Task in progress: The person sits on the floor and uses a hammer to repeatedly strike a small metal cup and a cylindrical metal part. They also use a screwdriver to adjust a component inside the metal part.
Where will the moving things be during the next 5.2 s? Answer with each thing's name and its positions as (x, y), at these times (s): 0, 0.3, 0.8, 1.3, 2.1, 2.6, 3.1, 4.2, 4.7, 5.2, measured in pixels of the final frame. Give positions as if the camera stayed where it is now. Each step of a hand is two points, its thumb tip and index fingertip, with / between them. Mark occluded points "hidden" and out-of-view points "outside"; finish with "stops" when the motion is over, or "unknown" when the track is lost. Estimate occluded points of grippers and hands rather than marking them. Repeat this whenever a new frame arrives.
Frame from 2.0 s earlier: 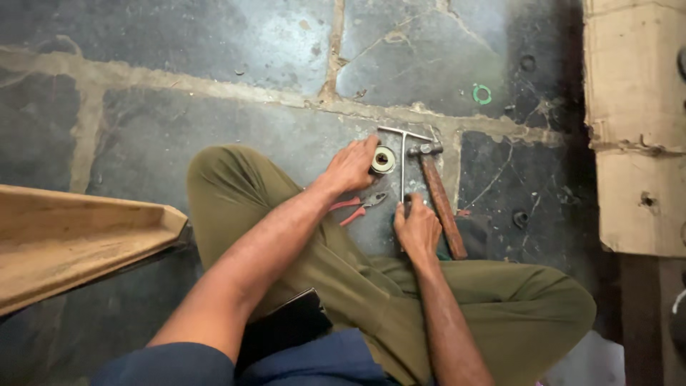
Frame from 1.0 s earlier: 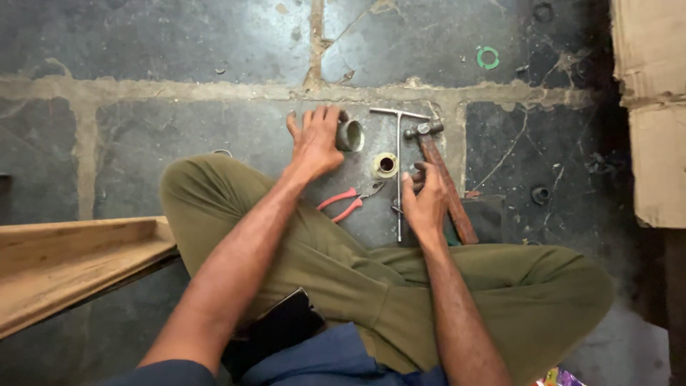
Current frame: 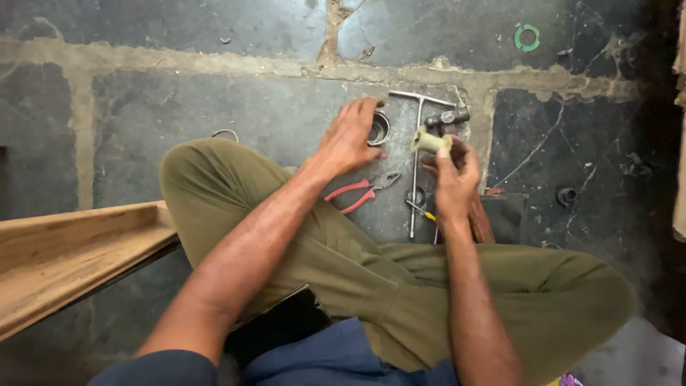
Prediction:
cream plastic spool: (431, 142) (409, 153) (404, 125) (385, 111) (384, 103) (380, 107) (374, 108) (377, 119) (379, 88) (377, 105)
T-handle socket wrench: (416, 153) (416, 153) (416, 146) (456, 107) (453, 177) (495, 291) (491, 321) (391, 184) (460, 193) (427, 186)
left hand: (385, 152)/(384, 100) (409, 168)/(429, 135) (406, 141)/(410, 107) (408, 122)/(378, 90) (413, 113)/(388, 104) (398, 103)/(381, 105) (389, 103)/(374, 104) (394, 120)/(378, 115) (398, 103)/(380, 88) (391, 97)/(369, 96)
right hand: (444, 148)/(448, 135) (429, 159)/(417, 147) (417, 176)/(430, 156) (439, 158)/(440, 148) (450, 242)/(456, 210) (445, 284)/(447, 259) (436, 271)/(448, 232) (407, 238)/(420, 209) (434, 253)/(439, 229) (415, 240)/(431, 210)

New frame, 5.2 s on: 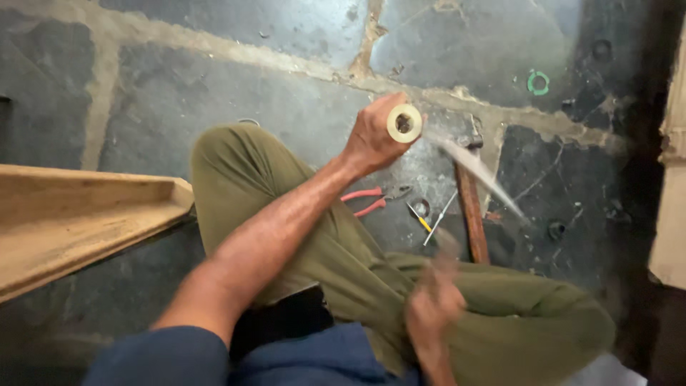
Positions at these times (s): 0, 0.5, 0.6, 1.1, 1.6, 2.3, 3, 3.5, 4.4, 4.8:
small metal cup: hidden hidden hidden hidden hidden hidden (394, 143) (394, 143) (394, 143) (407, 166)
cream plastic spool: (404, 123) (404, 134) (402, 137) (402, 137) (404, 138) (404, 137) (386, 105) (384, 103) (404, 110) (404, 110)
T-handle socket wrench: (466, 202) (429, 198) (428, 201) (426, 197) (458, 195) (604, 346) (511, 138) (481, 147) (496, 166) (492, 166)
left hand: (421, 118)/(401, 113) (420, 122)/(399, 121) (419, 124)/(399, 119) (413, 129)/(396, 120) (415, 128)/(397, 123) (423, 126)/(399, 123) (389, 109)/(374, 83) (381, 117)/(363, 91) (380, 163)/(391, 119) (399, 184)/(401, 144)
right hand: (427, 255)/(446, 228) (424, 263)/(440, 234) (424, 261)/(438, 233) (426, 263)/(439, 235) (433, 268)/(450, 241) (455, 297)/(481, 273) (511, 196)/(519, 179) (473, 193)/(480, 182) (432, 198)/(449, 173) (423, 202)/(445, 176)

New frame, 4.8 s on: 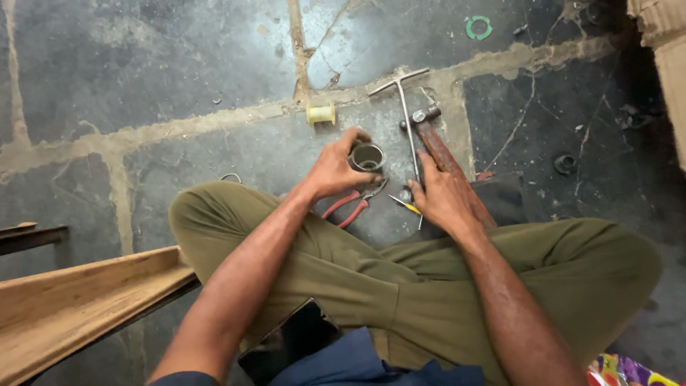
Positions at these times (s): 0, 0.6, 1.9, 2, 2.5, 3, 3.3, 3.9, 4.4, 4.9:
small metal cup: (367, 159) (373, 143) (375, 151) stops
wooden-handled ball-peen hammer: (443, 158) (443, 158) (485, 136) (489, 128) (429, 182) (454, 171) (412, 191) (415, 171) (386, 171) (393, 175)
left hand: (375, 178)/(364, 140) (376, 163)/(380, 121) (387, 174)/(380, 136) (388, 175)/(379, 137) (388, 170)/(371, 137) (387, 168)/(367, 135) (383, 164)/(364, 133) (372, 172)/(363, 136) (377, 172)/(364, 136) (380, 172)/(366, 135)
right hand: (413, 184)/(425, 151) (415, 169)/(422, 152) (482, 148)/(507, 125) (492, 139)/(508, 124) (437, 177)/(434, 165) (461, 174)/(452, 167) (414, 183)/(406, 181) (410, 181)/(427, 156) (388, 182)/(403, 147) (394, 184)/(410, 152)

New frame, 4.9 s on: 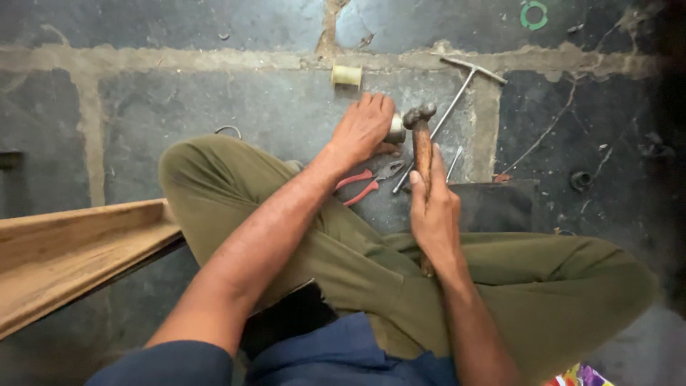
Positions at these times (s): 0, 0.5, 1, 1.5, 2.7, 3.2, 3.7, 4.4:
wooden-handled ball-peen hammer: (423, 164) (465, 144) (472, 139) (465, 139) (431, 145) (436, 145) (482, 154) (436, 151)
left hand: (393, 152)/(387, 110) (395, 142)/(385, 102) (396, 142)/(388, 105) (397, 140)/(389, 106) (393, 140)/(388, 102) stops
right hand: (415, 171)/(439, 140) (443, 173)/(479, 142) (450, 174)/(493, 139) (448, 174)/(486, 141) (422, 164)/(450, 130) (429, 161)/(451, 132) (454, 174)/(479, 147) (427, 164)/(452, 134)

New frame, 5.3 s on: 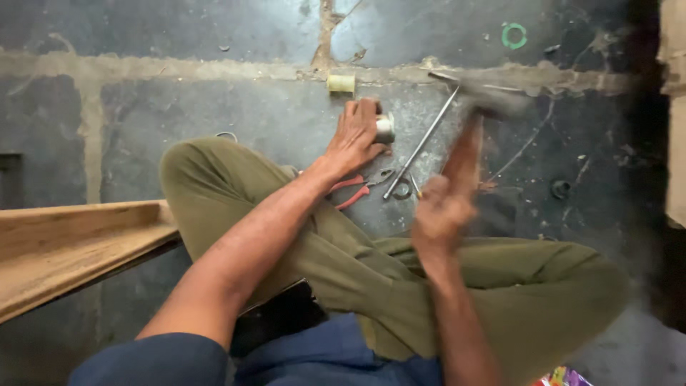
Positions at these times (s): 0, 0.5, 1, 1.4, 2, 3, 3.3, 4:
wooden-handled ball-peen hammer: (464, 158) (469, 154) (456, 146) (415, 167) (420, 162) (414, 157) (455, 149) (501, 141)
left hand: (387, 152)/(379, 107) (378, 150)/(377, 113) (382, 148)/(380, 111) (377, 144)/(382, 110) (385, 148)/(382, 117) (381, 146)/(377, 113) (371, 139)/(375, 111) (374, 145)/(372, 114)
right hand: (444, 173)/(481, 145) (451, 180)/(488, 151) (439, 176)/(470, 149) (411, 175)/(425, 157) (419, 169)/(446, 142) (406, 166)/(425, 144) (444, 168)/(469, 144) (458, 181)/(501, 156)

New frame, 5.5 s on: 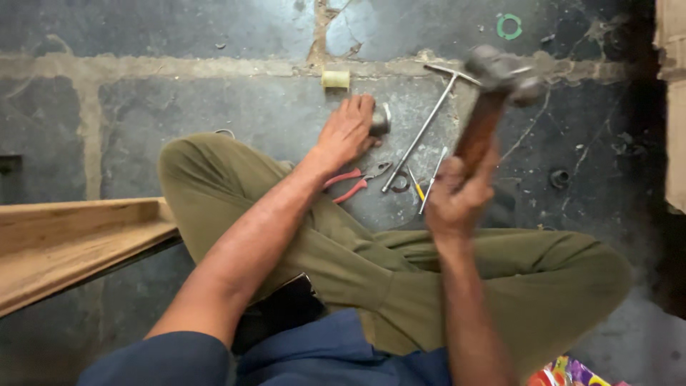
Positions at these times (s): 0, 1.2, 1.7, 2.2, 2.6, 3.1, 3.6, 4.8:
small metal cup: (379, 119) (373, 114) (372, 114) (371, 117) (375, 123) (373, 113) (367, 111) (374, 111)
wooden-handled ball-peen hammer: (479, 131) (409, 135) (413, 137) (406, 141) (439, 129) (407, 144) (420, 147) (465, 114)
left hand: (378, 144)/(369, 107) (381, 135)/(364, 104) (379, 138)/(363, 106) (374, 141)/(364, 104) (375, 141)/(366, 111) (372, 136)/(367, 98) (368, 135)/(363, 97) (363, 134)/(364, 100)
right hand: (454, 162)/(490, 130) (404, 141)/(420, 117) (410, 136)/(425, 112) (402, 149)/(414, 128) (434, 144)/(456, 119) (403, 155)/(424, 126) (413, 151)/(421, 142) (443, 150)/(475, 122)

